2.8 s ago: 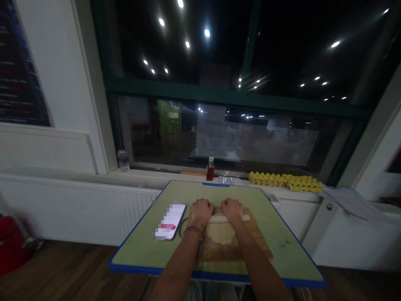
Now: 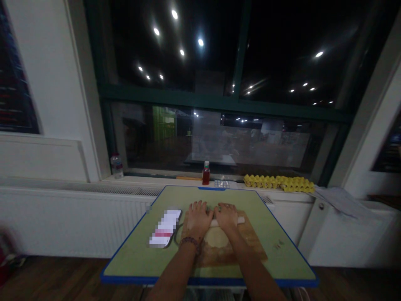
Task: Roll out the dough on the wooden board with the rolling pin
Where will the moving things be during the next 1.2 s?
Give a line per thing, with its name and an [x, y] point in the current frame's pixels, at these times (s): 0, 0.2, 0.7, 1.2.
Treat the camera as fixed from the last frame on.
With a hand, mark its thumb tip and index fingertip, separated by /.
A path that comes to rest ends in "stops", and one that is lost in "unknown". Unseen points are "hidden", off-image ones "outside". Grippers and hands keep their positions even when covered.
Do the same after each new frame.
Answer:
left hand: [209, 211]/[206, 203] [209, 209]/[205, 202] [209, 211]/[206, 206] [213, 221]/[212, 215]
right hand: [217, 207]/[219, 206] [217, 207]/[219, 205] [216, 210]/[217, 211] [219, 220]/[217, 216]

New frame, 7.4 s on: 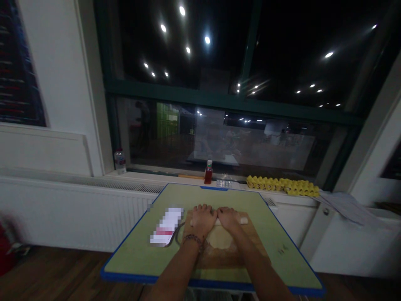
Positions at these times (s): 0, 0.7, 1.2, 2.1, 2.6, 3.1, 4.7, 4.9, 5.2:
wooden rolling pin: [218, 222] [219, 233] [219, 226] [219, 226] [220, 231] stops
left hand: [214, 214]/[214, 216] [218, 230]/[218, 219] [217, 215]/[215, 208] [216, 219]/[217, 212] [217, 224]/[219, 213] [216, 223]/[218, 212] [212, 213]/[208, 202] [213, 215]/[208, 206] [214, 218]/[209, 209]
right hand: [216, 213]/[219, 207] [224, 229]/[222, 219] [218, 215]/[217, 210] [222, 217]/[219, 211] [224, 224]/[223, 214] [226, 212]/[225, 207] unknown

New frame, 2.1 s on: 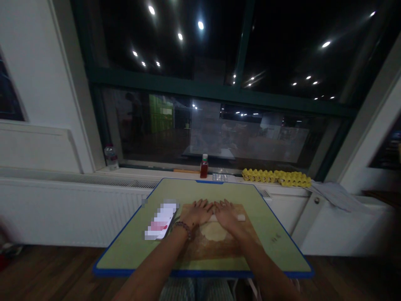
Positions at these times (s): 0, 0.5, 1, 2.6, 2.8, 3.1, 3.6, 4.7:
wooden rolling pin: [214, 218] [215, 223] [216, 223] [216, 223] [216, 224] [217, 225] [216, 230] [215, 221]
left hand: [211, 211]/[213, 205] [212, 216]/[215, 206] [212, 215]/[213, 205] [207, 206]/[203, 196] [208, 208]/[204, 199] [209, 211]/[204, 202] [212, 217]/[207, 207] [208, 203]/[205, 193]

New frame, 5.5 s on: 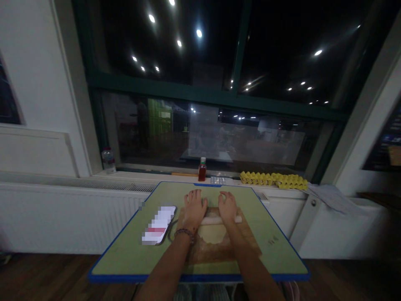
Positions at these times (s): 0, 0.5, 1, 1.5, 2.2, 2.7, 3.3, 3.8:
left hand: [204, 198]/[202, 192] [203, 200]/[200, 193] [203, 204]/[198, 197] [203, 205]/[198, 203] [204, 205]/[200, 208] stops
right hand: [222, 196]/[221, 193] [220, 199]/[222, 198] [216, 205]/[221, 203] [218, 205]/[221, 204] [217, 203]/[220, 203] stops

